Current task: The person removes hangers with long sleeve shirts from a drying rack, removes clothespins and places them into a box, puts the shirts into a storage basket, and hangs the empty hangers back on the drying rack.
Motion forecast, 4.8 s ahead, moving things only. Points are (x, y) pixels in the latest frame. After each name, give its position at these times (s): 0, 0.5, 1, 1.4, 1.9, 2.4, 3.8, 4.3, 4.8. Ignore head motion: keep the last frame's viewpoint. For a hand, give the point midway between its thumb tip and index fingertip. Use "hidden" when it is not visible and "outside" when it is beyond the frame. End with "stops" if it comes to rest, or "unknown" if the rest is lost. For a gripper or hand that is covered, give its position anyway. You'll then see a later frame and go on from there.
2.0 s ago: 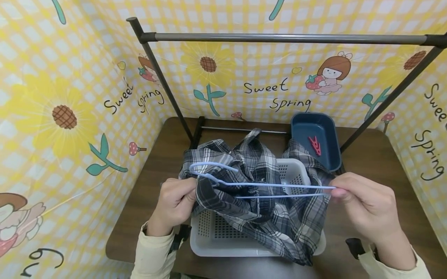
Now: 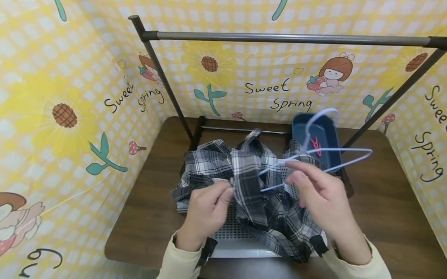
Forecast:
light blue clothes hanger: (307, 160) (325, 136) (332, 107) (330, 102) (322, 107) (323, 102) stops
black and gray plaid shirt: (255, 188) (252, 188) (254, 191) (253, 192) (253, 193) (254, 192) (254, 188) (252, 190) (255, 198)
left hand: (225, 191) (232, 197) (224, 196) (221, 199) (219, 198) (214, 191) (192, 185) (201, 172) (207, 207)
right hand: (282, 167) (281, 147) (318, 96) (319, 78) (312, 103) (344, 156) (292, 176) (292, 196) (301, 204)

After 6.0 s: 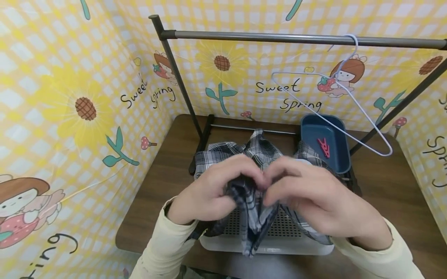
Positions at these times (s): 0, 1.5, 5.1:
black and gray plaid shirt: (257, 194) (278, 147) (314, 170)
left hand: (245, 186) (273, 131) (243, 125)
right hand: (267, 199) (272, 113) unknown

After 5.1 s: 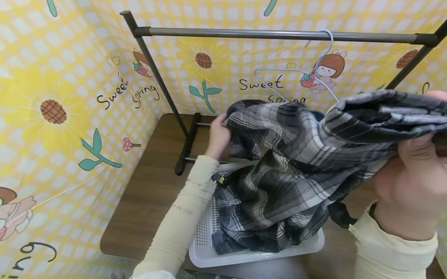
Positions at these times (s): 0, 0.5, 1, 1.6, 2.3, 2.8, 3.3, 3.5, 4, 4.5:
black and gray plaid shirt: (297, 167) (297, 183) (291, 183) (266, 197) (267, 182) (260, 183) (246, 178) (255, 187) (258, 203) (248, 208)
left hand: (227, 123) (230, 181) (237, 213) (253, 160) (217, 136) (194, 150) unknown

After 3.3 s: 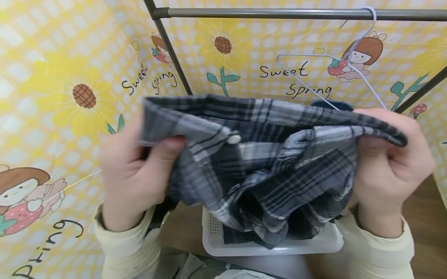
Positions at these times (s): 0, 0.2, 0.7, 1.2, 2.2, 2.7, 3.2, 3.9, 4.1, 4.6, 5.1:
black and gray plaid shirt: (269, 167) (277, 176) (276, 193) (265, 197) (262, 194) (269, 205) (267, 183) (262, 204) (265, 203) (266, 196) (265, 195)
right hand: (351, 124) (336, 129) (317, 154) (303, 166) (287, 174) (317, 175) (321, 167) (278, 203) (272, 206) (264, 209) (272, 198)

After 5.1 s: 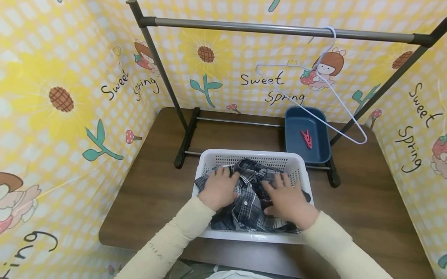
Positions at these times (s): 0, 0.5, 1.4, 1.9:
left hand: (228, 185) (232, 198) (242, 179) (244, 156)
right hand: (257, 198) (253, 210) (250, 214) (249, 213)

